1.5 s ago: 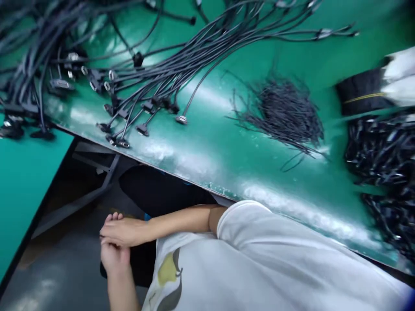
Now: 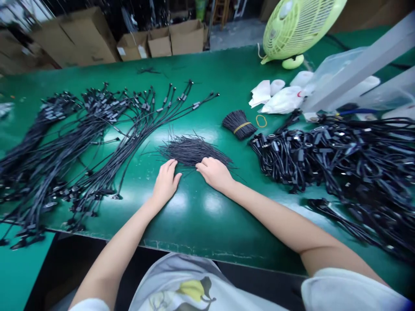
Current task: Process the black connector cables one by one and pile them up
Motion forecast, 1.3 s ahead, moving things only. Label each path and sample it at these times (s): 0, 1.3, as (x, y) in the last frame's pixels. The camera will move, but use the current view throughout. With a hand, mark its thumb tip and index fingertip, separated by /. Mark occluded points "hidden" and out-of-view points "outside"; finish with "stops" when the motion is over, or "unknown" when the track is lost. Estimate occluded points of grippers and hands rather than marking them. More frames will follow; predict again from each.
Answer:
left hand: (180, 173)/(178, 162) (57, 226)/(77, 210)
right hand: (197, 171)/(198, 170) (110, 149)/(116, 150)

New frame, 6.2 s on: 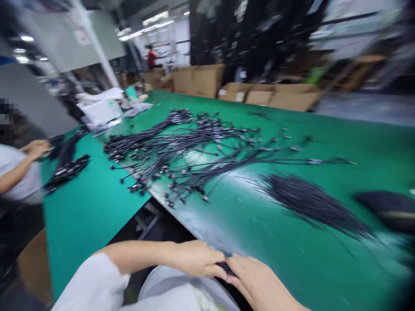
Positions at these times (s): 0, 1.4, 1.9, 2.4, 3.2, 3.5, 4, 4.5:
black connector cable: (225, 268) (245, 248) (223, 242) (218, 228) (237, 246) (228, 256) (241, 225) (246, 240)
left hand: (231, 286)/(221, 277) (226, 250)/(231, 260) (220, 252)/(222, 257) (215, 233)/(216, 241) (237, 246)/(237, 251) (243, 261)/(231, 261) (245, 231)/(248, 225) (253, 241)/(244, 253)

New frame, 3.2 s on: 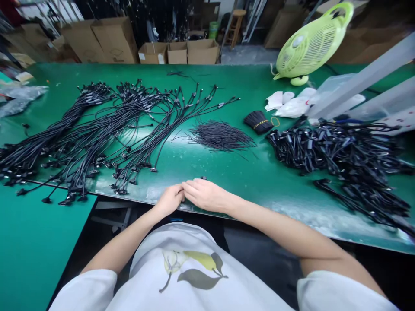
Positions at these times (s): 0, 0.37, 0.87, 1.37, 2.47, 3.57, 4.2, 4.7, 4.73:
black connector cable: (184, 194) (181, 205) (181, 177) (187, 185) (187, 183) (194, 178) (201, 178) (201, 176) (193, 184)
left hand: (185, 194)/(186, 197) (191, 200)/(184, 206) (183, 180)/(186, 174) (187, 183)/(187, 195) (186, 182)/(191, 182) (187, 187)/(190, 185) (199, 186)/(198, 192) (195, 184)/(193, 173) (196, 184)/(195, 174)
right hand: (188, 195)/(187, 192) (186, 202)/(192, 200) (185, 173)/(183, 178) (186, 193)/(188, 198) (195, 175)/(191, 173) (189, 181)/(190, 168) (200, 179)/(202, 168) (201, 181)/(198, 187) (195, 188)/(194, 192)

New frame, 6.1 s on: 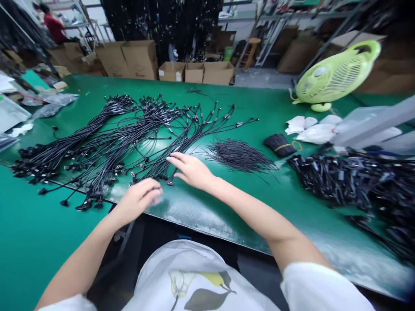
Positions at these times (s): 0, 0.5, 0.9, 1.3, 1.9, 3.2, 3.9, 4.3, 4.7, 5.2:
black connector cable: (176, 164) (158, 133) (176, 191) (152, 182) (190, 203) (207, 214) (208, 243) (206, 230) (199, 199) (211, 200)
left hand: (154, 188)/(157, 193) (113, 193)/(116, 198) (170, 208)/(176, 202) (123, 183)/(134, 173) (184, 204)/(187, 215) (203, 213)/(204, 227) (207, 245)/(199, 248) (205, 231)/(197, 234) (196, 203)/(193, 212) (211, 201)/(210, 200)
right hand: (180, 168)/(178, 161) (202, 107)/(212, 114) (185, 209)/(192, 208) (221, 191)/(215, 188) (197, 196)/(197, 194) (220, 181)/(201, 193) (210, 248)/(213, 251) (212, 235)/(209, 234) (249, 159)/(251, 159) (259, 164)/(254, 164)

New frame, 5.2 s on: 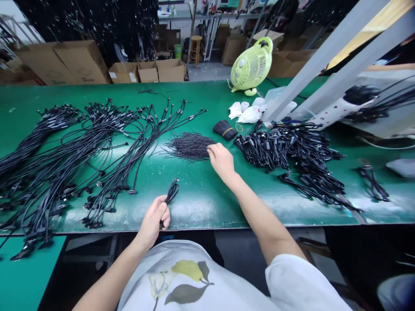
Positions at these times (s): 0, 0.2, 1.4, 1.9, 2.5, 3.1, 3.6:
black connector cable: (169, 197) (173, 187) (155, 203) (157, 195) (161, 200) (174, 195) (289, 146)
black twist tie: (207, 150) (170, 194) (154, 206) (157, 206) (161, 205) (173, 200) hidden
left hand: (167, 198)/(171, 197) (169, 193)/(175, 188) (154, 199)/(161, 199) (164, 214)/(167, 209) (161, 213)/(161, 194) (177, 203)/(177, 207) (171, 215)/(173, 209)
right hand: (208, 152)/(205, 152) (177, 196)/(175, 198) (155, 205)/(158, 211) unknown

